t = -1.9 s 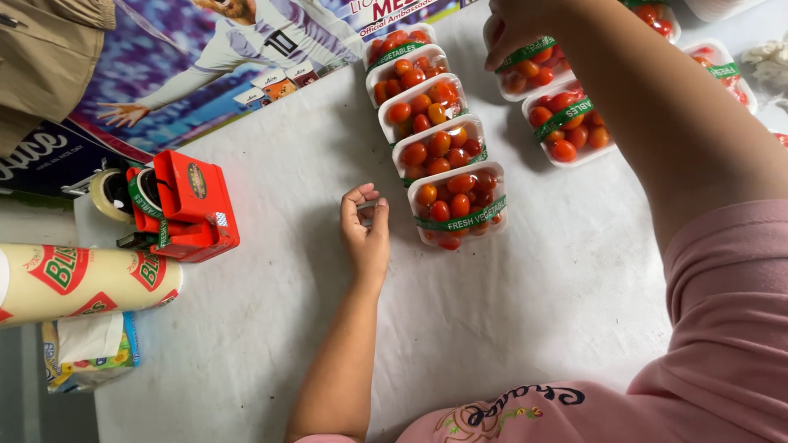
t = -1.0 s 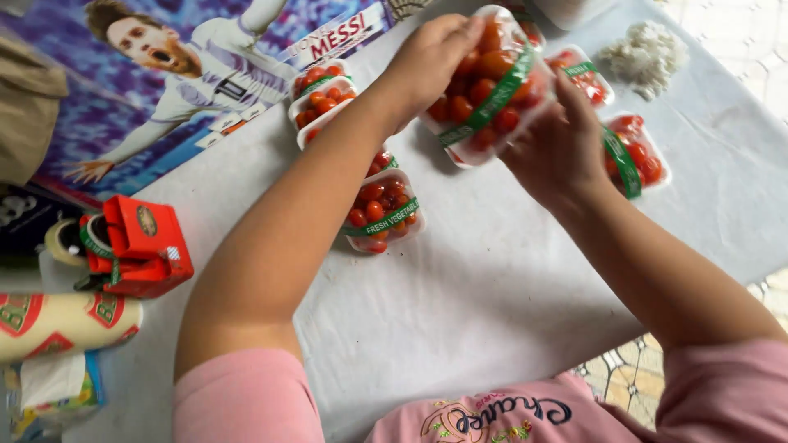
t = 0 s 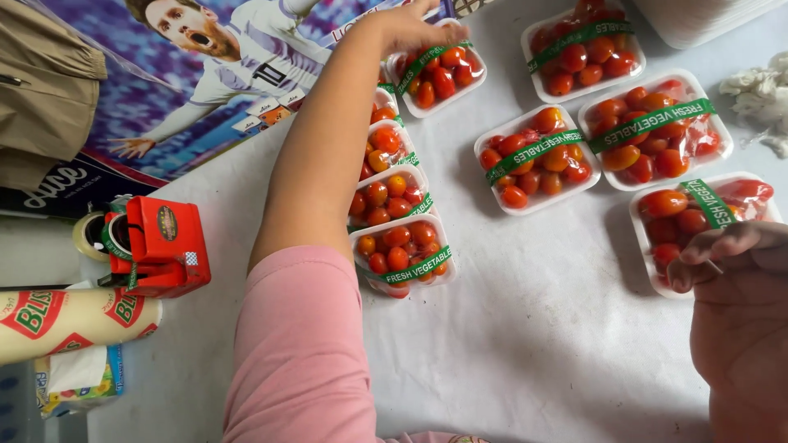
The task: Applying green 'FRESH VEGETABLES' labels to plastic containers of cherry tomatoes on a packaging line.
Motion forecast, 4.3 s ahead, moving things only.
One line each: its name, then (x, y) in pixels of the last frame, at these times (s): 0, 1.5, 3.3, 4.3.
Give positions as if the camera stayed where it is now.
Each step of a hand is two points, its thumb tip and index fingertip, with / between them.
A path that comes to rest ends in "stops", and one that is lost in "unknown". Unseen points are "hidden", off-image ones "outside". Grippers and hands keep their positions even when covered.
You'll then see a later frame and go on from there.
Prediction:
labeled cherry tomato container: (437, 69) (421, 73) stops
labeled cherry tomato container: (537, 159) (535, 101) (427, 115) (427, 115)
labeled cherry tomato container: (702, 229) (702, 229) (702, 229) (726, 281)
left hand: (466, 47)/(441, 3) (524, 130)/(499, 94) (380, 381)/(362, 368) (401, 393)/(386, 377)
right hand: outside/(735, 251) (576, 196)/(549, 167) (762, 145)/outside (752, 234)/(749, 238)

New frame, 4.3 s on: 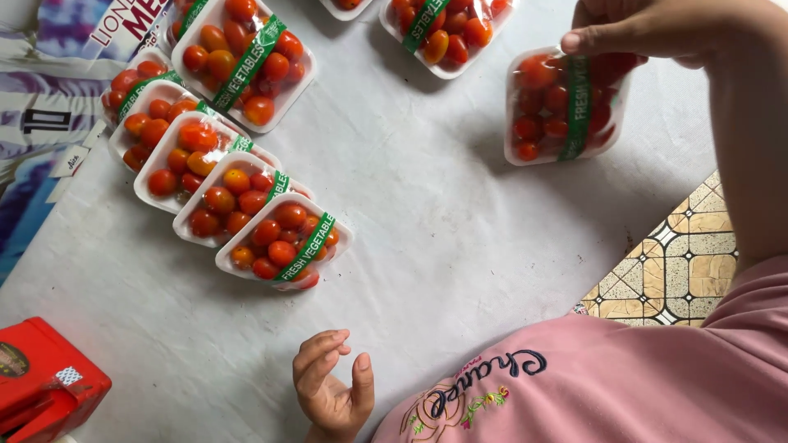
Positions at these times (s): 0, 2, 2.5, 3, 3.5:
labeled cherry tomato container: (566, 103) (260, 133) stops
labeled cherry tomato container: (443, 25) hidden hidden hidden (431, 195)
left hand: (359, 358)/(334, 355) (343, 338)/(321, 323) (339, 342)/(324, 328) (356, 340)/(345, 327) (421, 230)/(408, 198)

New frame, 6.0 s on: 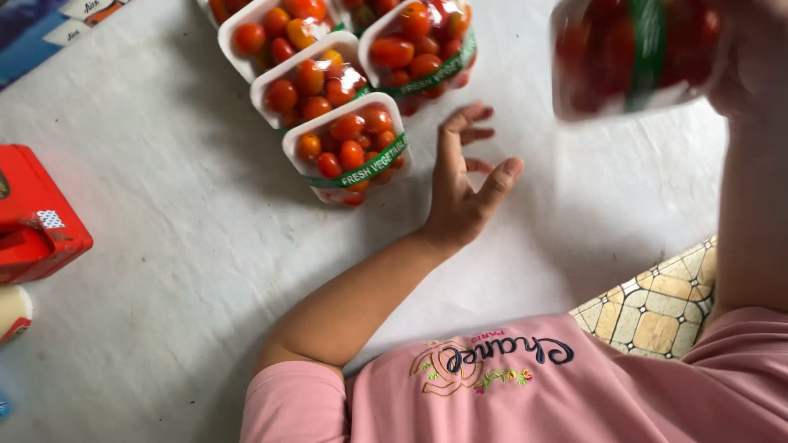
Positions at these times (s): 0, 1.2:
labeled cherry tomato container: (638, 52) (457, 119)
left hand: (513, 167)/(481, 109) (368, 193)/(267, 163)
right hand: (687, 11)/(693, 4) (473, 113)/(490, 80)

